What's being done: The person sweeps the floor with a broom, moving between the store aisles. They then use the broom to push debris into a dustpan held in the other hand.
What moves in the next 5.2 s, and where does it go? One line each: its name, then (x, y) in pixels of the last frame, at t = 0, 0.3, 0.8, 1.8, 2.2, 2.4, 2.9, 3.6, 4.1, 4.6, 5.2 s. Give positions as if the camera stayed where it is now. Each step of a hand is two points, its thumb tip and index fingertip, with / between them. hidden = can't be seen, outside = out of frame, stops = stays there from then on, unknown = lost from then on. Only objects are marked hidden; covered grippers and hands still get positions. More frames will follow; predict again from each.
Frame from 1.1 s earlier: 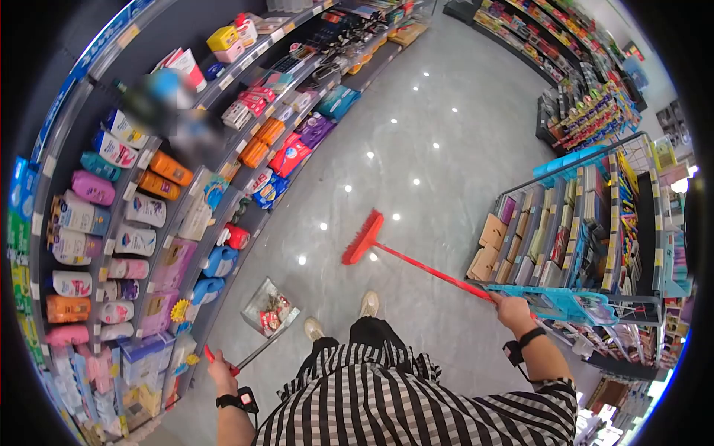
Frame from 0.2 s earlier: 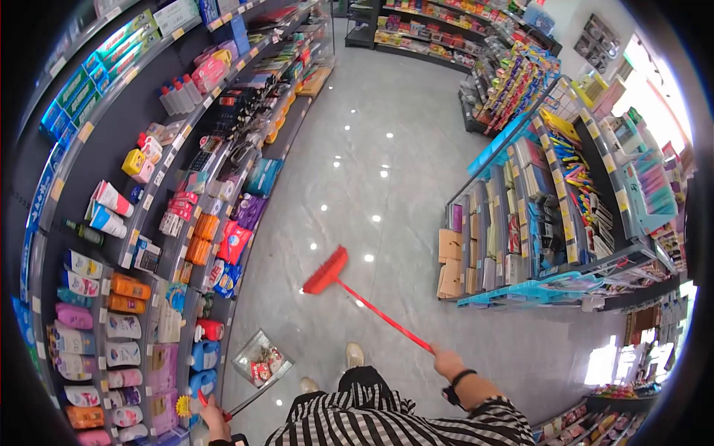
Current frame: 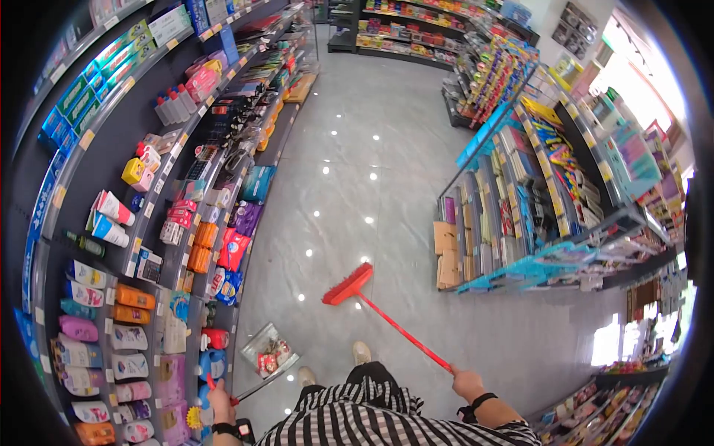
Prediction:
red broom: (395, 324) (380, 368) (366, 392) (406, 366) (427, 277) (418, 299) (383, 244) (313, 234) (353, 178) (396, 151) (359, 168)
long-handled metal dustpan: (270, 353) (261, 346) (256, 351) (264, 348) (274, 337) (275, 324) (266, 295) (253, 261) (272, 244) (284, 210) (279, 218)
left hand: (220, 380)/(221, 387) (220, 363)/(219, 369) (215, 351)/(216, 356) (214, 352)/(213, 359) (207, 351)/(210, 359) (209, 349)/(213, 358) (219, 308)/(219, 315) (218, 293)/(217, 298) (205, 262)/(207, 266) (211, 232)/(212, 237) (244, 245)/(244, 248)
right hand: (457, 378)/(452, 366) outside/(424, 436) outside (407, 438)/(414, 427) (442, 347)/(444, 336) (448, 381)/(453, 366) (420, 317)/(421, 304) (369, 229)/(364, 232) (398, 178)/(390, 180) (459, 168)/(452, 163) (408, 169)/(410, 168)

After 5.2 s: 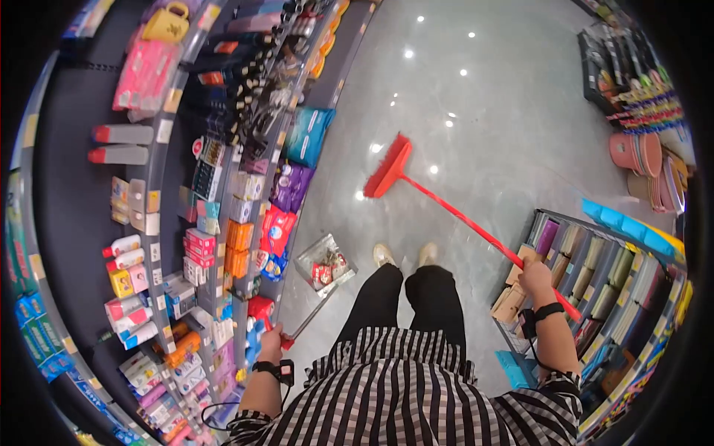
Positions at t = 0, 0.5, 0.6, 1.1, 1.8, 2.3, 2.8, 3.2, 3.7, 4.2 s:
red broom: (460, 216) (426, 207) (415, 210) (373, 225) (342, 208) (359, 200) (381, 229) (346, 252) (318, 304) (302, 298)
long-handled metal dustpan: (326, 265) (331, 274) (333, 280) (341, 294) (343, 300) (344, 302) (343, 303) (366, 326) (382, 334) (377, 333)
left hand: (280, 325)/(281, 331) (295, 357)/(297, 362) (297, 362)/(299, 367) (307, 368)/(309, 371) (302, 376)/(304, 377) (302, 374)/(305, 375) (316, 383)/(320, 383) (359, 409)/(363, 409) (382, 421)/(385, 421) (375, 417)/(379, 416)
right hand: (524, 270)/(527, 267) (504, 230)/(509, 227) (492, 220)/(497, 217) (422, 208)/(423, 203) (375, 202)/(367, 197) (416, 203)/(408, 197) (450, 197)/(440, 191) (368, 218)/(360, 219) (331, 288)/(325, 292) (320, 293)/(312, 291)

